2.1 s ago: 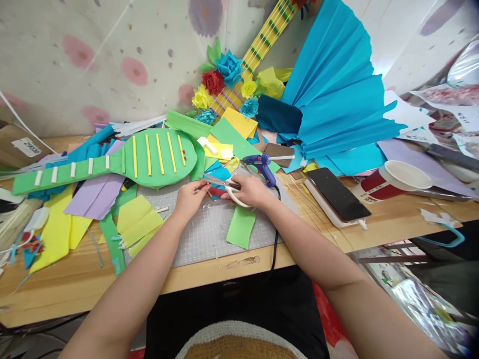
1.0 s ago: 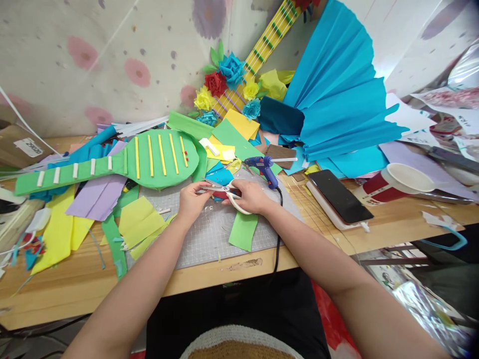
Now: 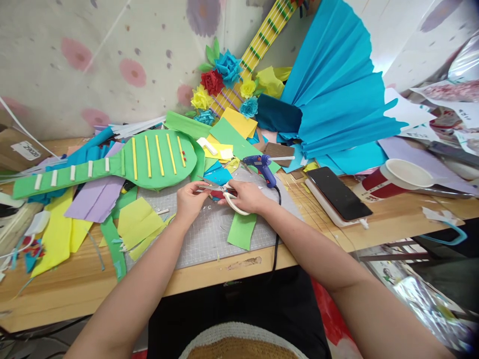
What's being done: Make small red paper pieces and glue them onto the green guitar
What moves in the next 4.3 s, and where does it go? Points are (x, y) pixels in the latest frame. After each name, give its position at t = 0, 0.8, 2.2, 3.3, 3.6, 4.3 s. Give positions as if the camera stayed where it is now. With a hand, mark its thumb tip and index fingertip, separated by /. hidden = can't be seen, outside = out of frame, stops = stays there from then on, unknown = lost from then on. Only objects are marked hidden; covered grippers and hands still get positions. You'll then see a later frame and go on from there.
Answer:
white-handled scissors: (226, 191) (226, 190) (255, 183) stops
red paper strip: (217, 194) (218, 194) (222, 197) (220, 201) (215, 206) (219, 209)
left hand: (210, 190)/(210, 185) (210, 188)/(212, 187) (190, 177)/(191, 178) (210, 183)/(208, 184) (216, 188)/(204, 173) (218, 190)/(204, 175)
right hand: (218, 202)/(229, 194) (219, 202)/(230, 194) (227, 192)/(226, 188) (212, 197)/(218, 196) (215, 185)/(218, 182) (213, 189)/(216, 189)

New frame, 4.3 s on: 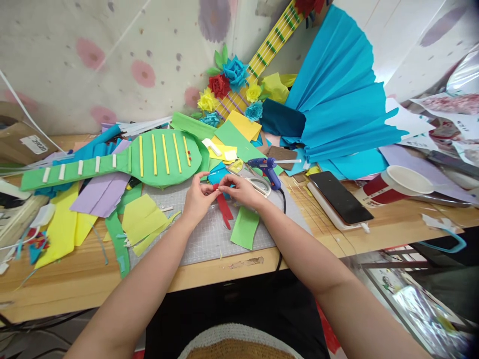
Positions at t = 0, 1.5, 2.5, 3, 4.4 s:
blue hot glue gun: (266, 167) (266, 167) (245, 170) (242, 172) (240, 174)
left hand: (223, 189)/(209, 174) (213, 181)/(211, 181) (200, 176)/(202, 173) (202, 182)/(202, 179) (206, 185)/(208, 184)
right hand: (218, 188)/(220, 188) (234, 187)/(239, 189) (239, 176)/(243, 184) (234, 180)/(238, 183) (232, 182)/(241, 188)

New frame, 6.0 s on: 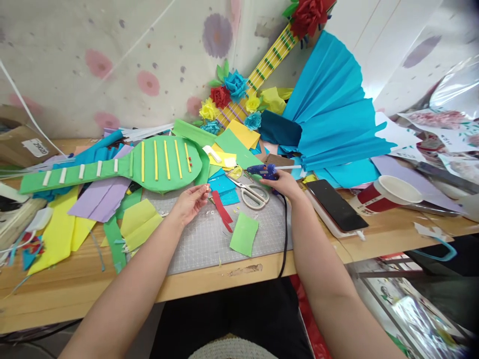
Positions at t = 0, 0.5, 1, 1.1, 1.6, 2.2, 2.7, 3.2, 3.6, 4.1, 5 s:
left hand: (207, 187)/(208, 186) (212, 191)/(214, 188) (216, 191)/(217, 189) (217, 191)/(218, 189) (209, 184)/(210, 186) (216, 192)/(213, 193) (221, 198)/(219, 186) (222, 199)/(223, 186) (222, 199)/(224, 186) (224, 195)/(220, 184) (220, 197)/(224, 185)

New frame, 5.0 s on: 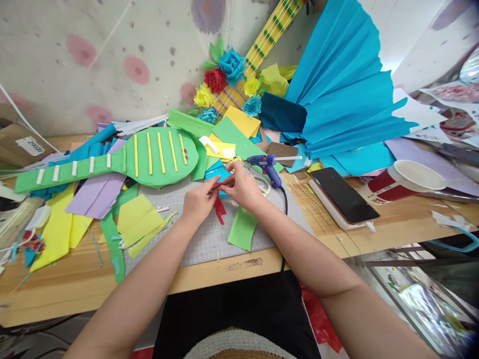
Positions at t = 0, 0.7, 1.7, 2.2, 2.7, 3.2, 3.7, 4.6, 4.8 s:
left hand: (217, 190)/(221, 178) (218, 190)/(220, 177) (220, 187)/(214, 176) (216, 180)/(214, 178) (218, 185)/(213, 177) stops

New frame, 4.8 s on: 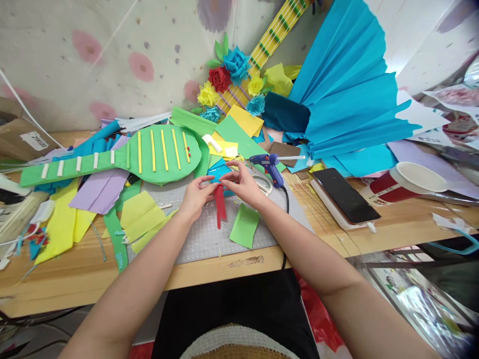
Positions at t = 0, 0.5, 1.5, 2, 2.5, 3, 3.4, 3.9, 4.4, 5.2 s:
blue hot glue gun: (269, 163) (269, 163) (269, 163) (269, 163) (269, 163) (269, 163) (269, 163) (269, 163) (259, 166) (243, 173)
red paper strip: (220, 203) (222, 202) (225, 207) (225, 207) (227, 200) (224, 188) (224, 181) (219, 179) (220, 181) (214, 185)
left hand: (221, 182)/(215, 177) (217, 183)/(212, 176) (219, 190)/(217, 175) (218, 192)/(216, 176) (219, 190)/(217, 175) (217, 185)/(209, 176) (207, 181)/(195, 176) (205, 181)/(195, 178) (207, 182)/(197, 179) (209, 184)/(199, 179)
right hand: (220, 183)/(225, 166) (221, 183)/(227, 166) (220, 188)/(224, 170) (219, 187)/(224, 169) (220, 187)/(224, 173) (221, 187)/(225, 172) (238, 173)/(241, 168) (273, 179)/(286, 180) unknown

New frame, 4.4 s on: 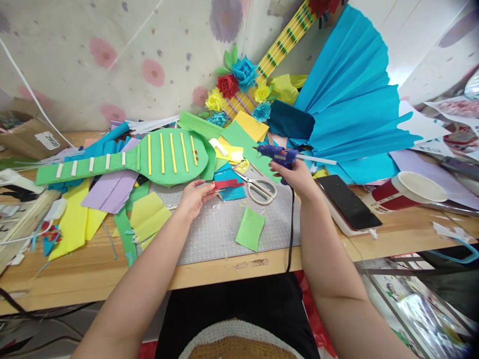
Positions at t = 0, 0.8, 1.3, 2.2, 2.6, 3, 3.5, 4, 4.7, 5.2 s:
blue hot glue gun: (266, 172) (251, 177) (250, 177) (291, 158) (274, 167) stops
red paper strip: (226, 184) (220, 188) (221, 188) (228, 186) (225, 183) (225, 184) (224, 190) (235, 197) (229, 193) (231, 194)
left hand: (214, 185)/(204, 182) (216, 187)/(206, 182) (216, 187)/(207, 182) (217, 188)/(208, 182) (213, 184)/(203, 179) (215, 184)/(206, 180) (222, 188)/(213, 182) (224, 191)/(215, 183) (228, 193)/(212, 185) (228, 195)/(210, 186)

